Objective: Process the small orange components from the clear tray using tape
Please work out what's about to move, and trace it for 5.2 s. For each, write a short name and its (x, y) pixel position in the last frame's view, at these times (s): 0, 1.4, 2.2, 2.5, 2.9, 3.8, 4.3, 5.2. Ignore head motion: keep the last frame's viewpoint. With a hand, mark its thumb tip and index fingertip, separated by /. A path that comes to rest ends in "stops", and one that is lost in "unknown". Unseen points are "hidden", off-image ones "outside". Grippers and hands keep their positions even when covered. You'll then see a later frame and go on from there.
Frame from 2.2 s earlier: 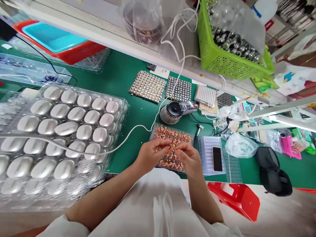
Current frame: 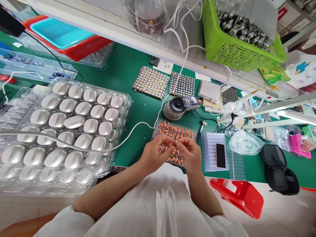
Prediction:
small orange flex component: (176, 144) (172, 144) (170, 148) (175, 136) hidden hidden hidden hidden
small orange flex component: hidden hidden hidden hidden hidden (178, 145) (164, 141) (157, 134)
left hand: (173, 147)/(172, 142) (170, 144)/(169, 147) (169, 147)/(170, 150) (173, 135)/(173, 138) (180, 131)/(177, 133) (179, 145)/(178, 144) (163, 140)/(162, 140) (157, 133)/(158, 134)
right hand: (178, 143)/(178, 142) (174, 146)/(173, 145) (171, 149)/(170, 145) (180, 136)/(180, 138) (179, 136)/(179, 138) (177, 150)/(178, 152) (179, 119)/(180, 118) (170, 95)/(170, 97)

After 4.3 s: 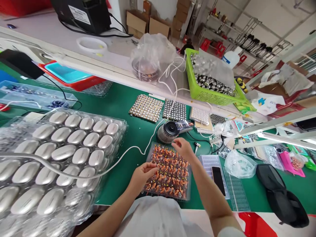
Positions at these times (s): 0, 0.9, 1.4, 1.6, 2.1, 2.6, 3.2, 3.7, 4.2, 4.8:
small orange flex component: (158, 169) (151, 161) (164, 169) (168, 173) stops
left hand: (158, 168)/(156, 168) (151, 160)/(153, 161) (162, 169)/(164, 168) (165, 175)/(169, 172) (165, 177)/(170, 174) (165, 177)/(167, 174) (165, 176)/(168, 175) (166, 174)/(167, 171) (165, 177)/(169, 173) (164, 179)/(169, 175)
right hand: (173, 144)/(174, 142) (164, 122)/(164, 123) (171, 172)/(171, 164) (171, 175)/(172, 166) (171, 177)/(172, 172) (171, 178)/(170, 175) (170, 178)/(170, 174) (172, 178)/(172, 177) (170, 176)/(171, 178) (170, 176)/(172, 178)

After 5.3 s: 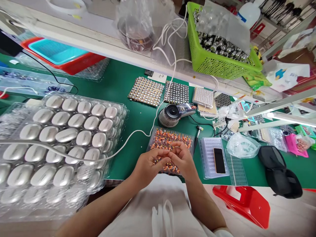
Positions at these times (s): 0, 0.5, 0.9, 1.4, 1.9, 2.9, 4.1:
small orange flex component: (169, 153) (169, 157) (169, 155) (169, 156) (173, 178) (179, 144) hidden
left hand: (169, 158)/(170, 154) (168, 158)/(166, 154) (167, 157)/(165, 158) (168, 157)/(168, 158) (175, 178)/(176, 178) (178, 142)/(177, 145) (166, 147)/(165, 148)
right hand: (169, 152)/(171, 146) (172, 157)/(170, 155) (172, 155)/(172, 155) (172, 156)/(172, 156) (172, 183)/(170, 165) (183, 143)/(183, 145) (171, 147)/(169, 143)

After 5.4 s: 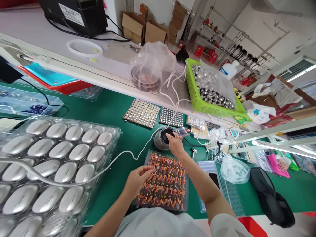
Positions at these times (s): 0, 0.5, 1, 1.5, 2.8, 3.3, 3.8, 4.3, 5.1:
small orange flex component: (154, 170) (168, 180) (185, 200) (178, 198) (177, 190) (176, 194) (175, 200) (175, 197) (166, 227)
left hand: (155, 170)/(154, 169) (168, 180)/(167, 179) (186, 206)/(184, 197) (176, 200)/(178, 194) (173, 199)/(180, 191) (175, 198)/(175, 193) (176, 200)/(168, 199) (172, 201)/(172, 200) (171, 220)/(169, 225)
right hand: (172, 141)/(166, 134) (188, 189)/(186, 180) (200, 211)/(197, 204) (182, 206)/(180, 207) (179, 192)/(177, 191) (180, 193)/(174, 183) (178, 199)/(177, 197) (179, 192)/(177, 193) (171, 221)/(170, 205)

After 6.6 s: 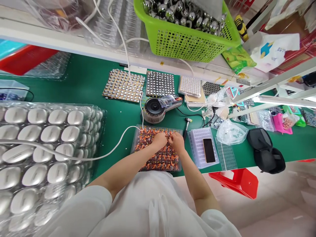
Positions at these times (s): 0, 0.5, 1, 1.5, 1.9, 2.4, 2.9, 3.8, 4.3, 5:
small orange flex component: hidden (167, 146) (156, 149) (162, 150) (176, 150) (176, 141) hidden hidden hidden hidden
small orange flex component: hidden hidden hidden hidden hidden hidden (171, 140) (145, 157) (144, 160) (142, 155)
left hand: (169, 137)/(168, 134) (163, 149)/(167, 145) (154, 151)/(157, 146) (159, 154)/(160, 150) (157, 148)/(157, 147) (154, 154)/(154, 153) (148, 151)/(149, 148) (140, 156)/(144, 159) (141, 162)/(144, 161) (140, 156)/(142, 152)
right hand: (171, 138)/(171, 139) (169, 149)/(169, 150) (160, 151)/(161, 152) (164, 152)/(165, 153) (179, 150)/(178, 151) (176, 141)/(176, 142) (172, 141)/(170, 140) (150, 161)/(150, 157) (148, 164)/(148, 159) (149, 170)/(137, 170)

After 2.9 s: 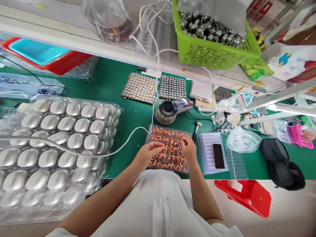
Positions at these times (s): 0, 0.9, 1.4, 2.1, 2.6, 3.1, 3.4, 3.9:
small orange flex component: (182, 141) (163, 152) (161, 155) (159, 151) (151, 140) (151, 140) (151, 139) (161, 154)
left hand: (163, 147)/(164, 146) (159, 150)/(162, 153) (159, 156)/(161, 156) (158, 151)/(159, 148) (149, 141)/(149, 139) (148, 140)/(149, 139) (150, 140)/(151, 139) (159, 157)/(160, 152)
right hand: (183, 141)/(181, 140) (167, 156)/(167, 153) (165, 159)/(165, 154) (164, 166)/(154, 163) (167, 126)/(168, 126) (170, 115)/(171, 120) (164, 135)/(165, 139) (163, 157)/(164, 159)

